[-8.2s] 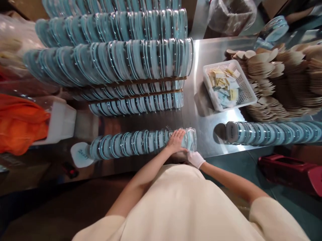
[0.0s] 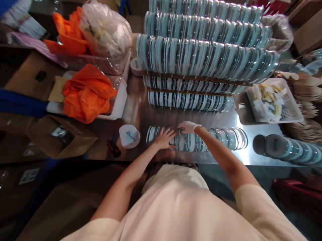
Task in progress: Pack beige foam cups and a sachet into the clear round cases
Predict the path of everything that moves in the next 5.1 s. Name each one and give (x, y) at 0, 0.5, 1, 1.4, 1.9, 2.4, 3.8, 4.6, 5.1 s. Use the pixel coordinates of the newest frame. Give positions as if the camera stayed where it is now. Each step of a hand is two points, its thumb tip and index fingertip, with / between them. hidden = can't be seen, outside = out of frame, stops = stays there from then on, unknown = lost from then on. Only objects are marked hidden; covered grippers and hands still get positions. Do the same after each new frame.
left hand: (175, 147)/(178, 133) (176, 146)/(179, 134) (175, 146)/(179, 133) (166, 143)/(167, 130) (168, 145)/(170, 134) (162, 145)/(162, 129) (159, 147)/(161, 134) (151, 133)/(152, 128) (151, 133)/(152, 128)
right hand: (183, 130)/(180, 126) (180, 133)/(181, 132) (179, 154)/(178, 155) (172, 130)/(170, 127) (169, 142)/(170, 141) (169, 145)/(171, 145) (161, 158)/(162, 156) (154, 134)/(157, 134) (153, 156)/(154, 157)

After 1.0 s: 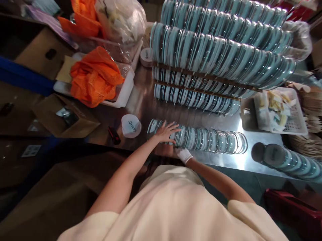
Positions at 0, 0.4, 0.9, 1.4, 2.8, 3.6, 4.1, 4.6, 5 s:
left hand: (175, 143)/(180, 131) (166, 139)/(169, 126) (167, 141)/(171, 131) (162, 140)/(163, 124) (158, 142)/(162, 129) (152, 127)/(154, 122) (152, 127)/(154, 122) (131, 130)/(127, 126) (130, 131)/(125, 127)
right hand: (177, 152)/(176, 152) (173, 127)/(172, 124) (169, 138)/(170, 137) (169, 141)/(170, 141) (159, 153)/(160, 151) (156, 128)/(158, 128) (151, 150)/(152, 151) (139, 128)/(141, 126) (137, 133)/(140, 131)

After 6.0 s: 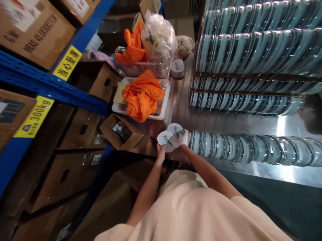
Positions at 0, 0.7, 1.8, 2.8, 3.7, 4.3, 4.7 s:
stack of white printed paper inserts: (166, 139) (219, 163) (318, 179) (311, 173) (290, 166) (288, 167) (283, 168)
left hand: (166, 143)/(162, 141) (210, 158)/(208, 144) (304, 167)/(282, 158) (296, 158)/(278, 157) (278, 155)/(267, 152) (274, 156)/(270, 154) (276, 157)/(270, 155)

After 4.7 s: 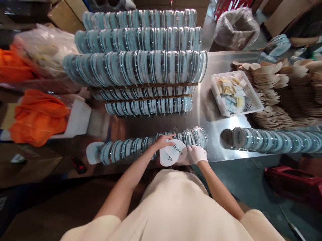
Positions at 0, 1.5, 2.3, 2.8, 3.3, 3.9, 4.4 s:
stack of white printed paper inserts: (172, 152) (165, 153) (159, 156) (159, 156) (160, 155) (149, 161) (146, 158)
white printed paper insert: hidden hidden hidden hidden hidden (160, 156) (169, 145)
left hand: (174, 144)/(173, 143) (168, 145)/(169, 143) (163, 147)/(165, 143) (164, 146)/(168, 138) (165, 146)/(168, 136) (154, 148)/(151, 149) (147, 149)/(152, 147)
right hand: (188, 146)/(189, 149) (180, 144)/(179, 143) (186, 143)/(186, 144) (173, 143)/(172, 141) (170, 140)/(169, 146) (170, 153)/(170, 153) (173, 145)/(174, 145)

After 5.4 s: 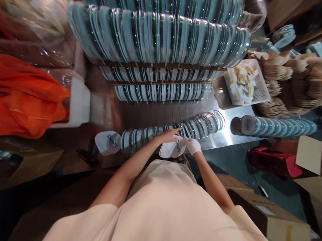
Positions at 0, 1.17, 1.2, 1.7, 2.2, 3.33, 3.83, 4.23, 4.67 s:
stack of white printed paper inserts: (172, 149) (159, 146) (159, 146) (161, 144) (153, 162) (145, 149) (144, 149) (134, 158) (134, 146)
left hand: (176, 140)/(179, 139) (163, 138)/(164, 135) (162, 138)/(164, 135) (164, 135)/(163, 134) (157, 151)/(155, 152) (148, 139)/(147, 139) (149, 139)/(147, 139) (142, 146)/(143, 145) (134, 139)/(140, 135)
right hand: (185, 137)/(183, 141) (174, 139)/(173, 138) (173, 139)/(172, 138) (174, 140)/(174, 142) (181, 143)/(179, 143) unknown

